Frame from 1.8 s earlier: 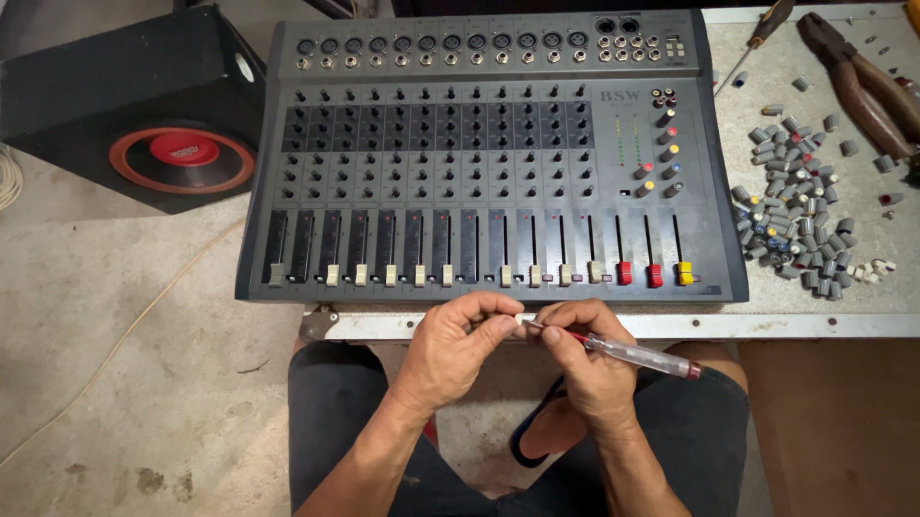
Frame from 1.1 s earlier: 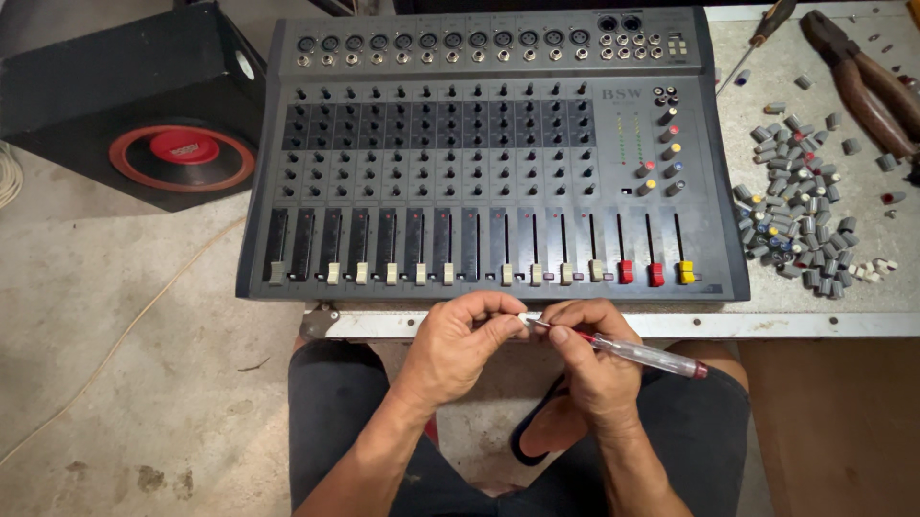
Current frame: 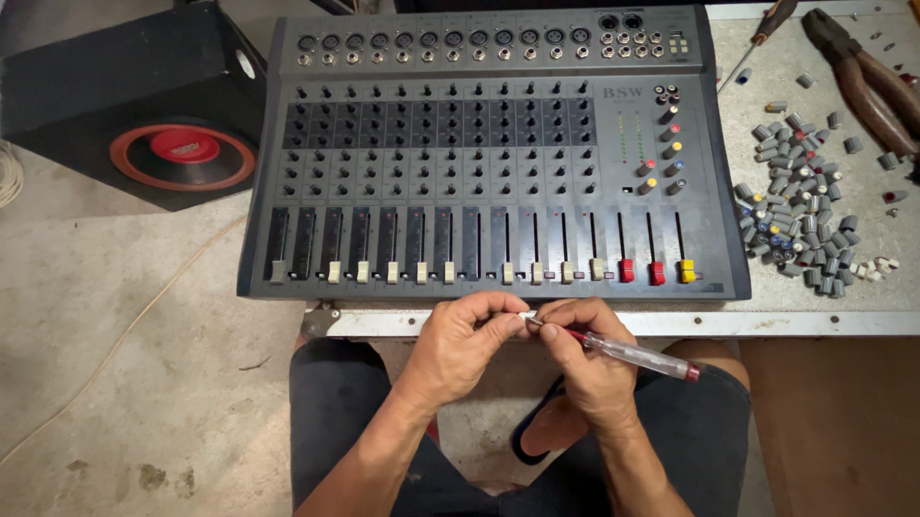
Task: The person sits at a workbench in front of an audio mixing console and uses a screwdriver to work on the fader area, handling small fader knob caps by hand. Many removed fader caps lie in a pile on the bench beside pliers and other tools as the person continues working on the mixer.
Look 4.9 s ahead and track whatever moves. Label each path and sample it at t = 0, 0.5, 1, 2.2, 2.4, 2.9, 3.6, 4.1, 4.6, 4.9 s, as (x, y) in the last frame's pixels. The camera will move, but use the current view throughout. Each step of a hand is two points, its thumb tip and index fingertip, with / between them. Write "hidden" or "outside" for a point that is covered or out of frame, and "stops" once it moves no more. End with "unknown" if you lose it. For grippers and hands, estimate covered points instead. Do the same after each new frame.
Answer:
clear tester screwdriver with red cap: (615, 348) (636, 341) (624, 341) (633, 348) stops
small white button cap: (525, 316) (516, 313) (510, 306) (501, 263) (495, 269) hidden hidden hidden hidden hidden
left hand: (518, 317)/(525, 313) (511, 315)/(523, 311) (505, 317)/(513, 299) (501, 269)/(502, 265) (495, 275)/(496, 268) (530, 282)/(532, 279) (530, 276)/(536, 278) (526, 309)/(530, 285) (528, 308)/(530, 288) (529, 315)/(526, 280)
right hand: (547, 329)/(555, 325) (566, 327)/(570, 322) (561, 326)/(563, 322) (570, 324)/(569, 322) stops

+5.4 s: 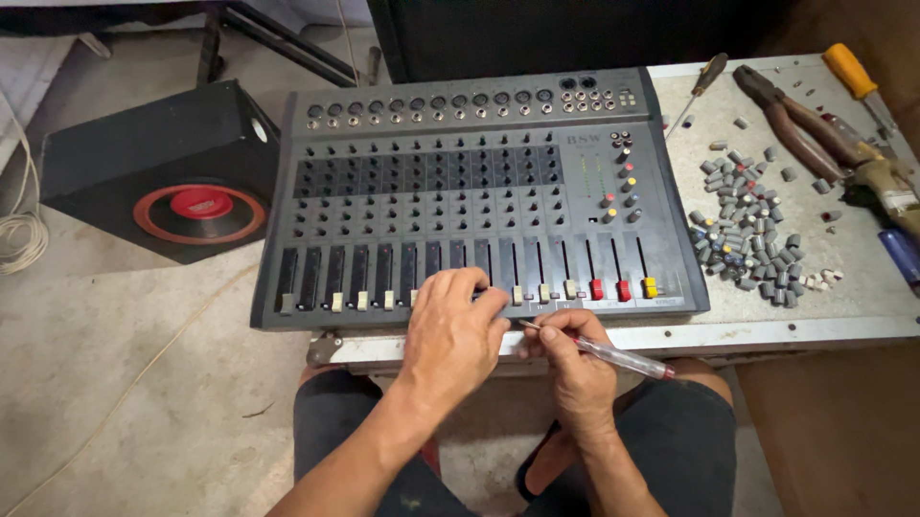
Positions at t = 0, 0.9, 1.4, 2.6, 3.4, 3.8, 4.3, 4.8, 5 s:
clear tester screwdriver with red cap: (602, 350) (842, 411) (864, 335) (662, 410) (557, 382) (555, 366) (557, 363) (550, 367) (549, 366)
left hand: (504, 324)/(503, 305) (760, 382)/(771, 346) (791, 368)/(802, 328) (615, 342)/(625, 321) (463, 338)/(457, 331) (463, 326)/(461, 320) (464, 326)/(463, 319) stops
right hand: (549, 330)/(549, 327) (836, 336)/(847, 334) (865, 299)/(884, 289) (629, 339)/(654, 338) (514, 344)/(503, 323) (508, 344)/(508, 333) (510, 343)/(511, 331) (499, 347)/(501, 337) (499, 347)/(501, 334)

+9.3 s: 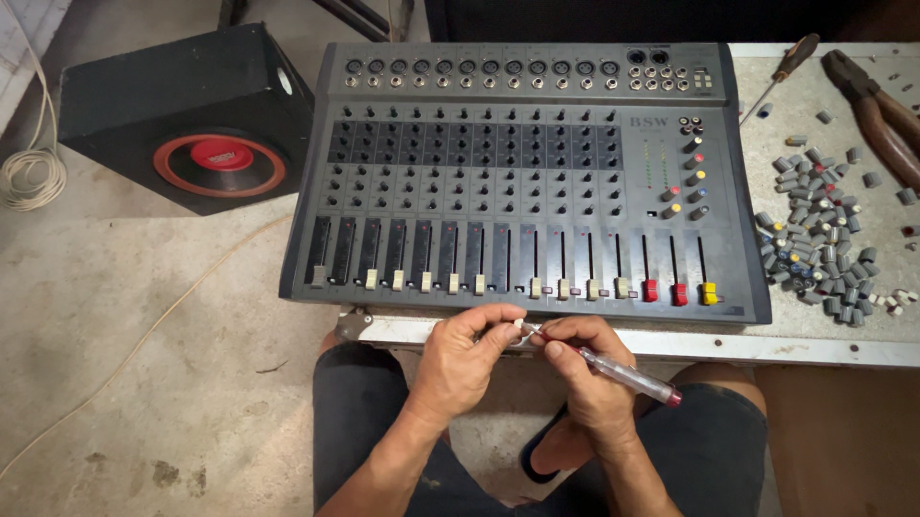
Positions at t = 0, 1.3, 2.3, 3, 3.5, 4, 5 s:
clear tester screwdriver with red cap: (605, 365) (605, 364) (598, 367) (745, 485) hidden hidden (607, 367)
small white button cap: (519, 323) (518, 322) (516, 319) (521, 329) (538, 338) (526, 328) (519, 324)
left hand: (513, 326)/(520, 316) (512, 321)/(523, 316) (510, 319)/(523, 315) (513, 323)/(529, 325) (530, 332)/(549, 336) (517, 326)/(535, 325) (505, 325)/(520, 316)
right hand: (550, 347)/(554, 335) (552, 345)/(556, 334) (546, 351)/(548, 335) (675, 423)/(624, 404) unknown

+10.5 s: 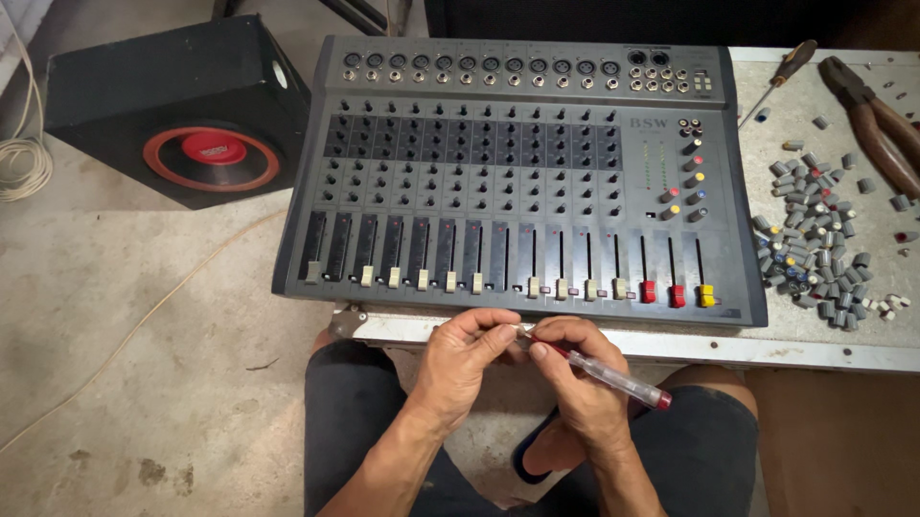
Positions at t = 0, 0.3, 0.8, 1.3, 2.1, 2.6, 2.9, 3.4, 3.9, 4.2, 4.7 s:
clear tester screwdriver with red cap: (594, 368) (594, 368) (594, 364) (603, 361) (609, 348) (603, 352) (601, 354) (597, 358) (613, 353) stops
left hand: (509, 331)/(518, 322) (509, 333)/(516, 324) (508, 329)/(514, 322) (514, 330)/(518, 328) (510, 328)/(523, 327) (506, 325)/(522, 325) (503, 324)/(519, 324) (503, 326)/(518, 320) (501, 326)/(514, 322) (512, 337)/(516, 327) (532, 298)/(532, 290)
right hand: (537, 350)/(543, 338) (536, 350)/(543, 340) (538, 348)/(544, 338) (544, 345)/(551, 340) (556, 340)/(560, 337) (550, 344)/(554, 337) (547, 344)/(551, 336) (540, 345)/(543, 334) (580, 344)/(568, 332) stops

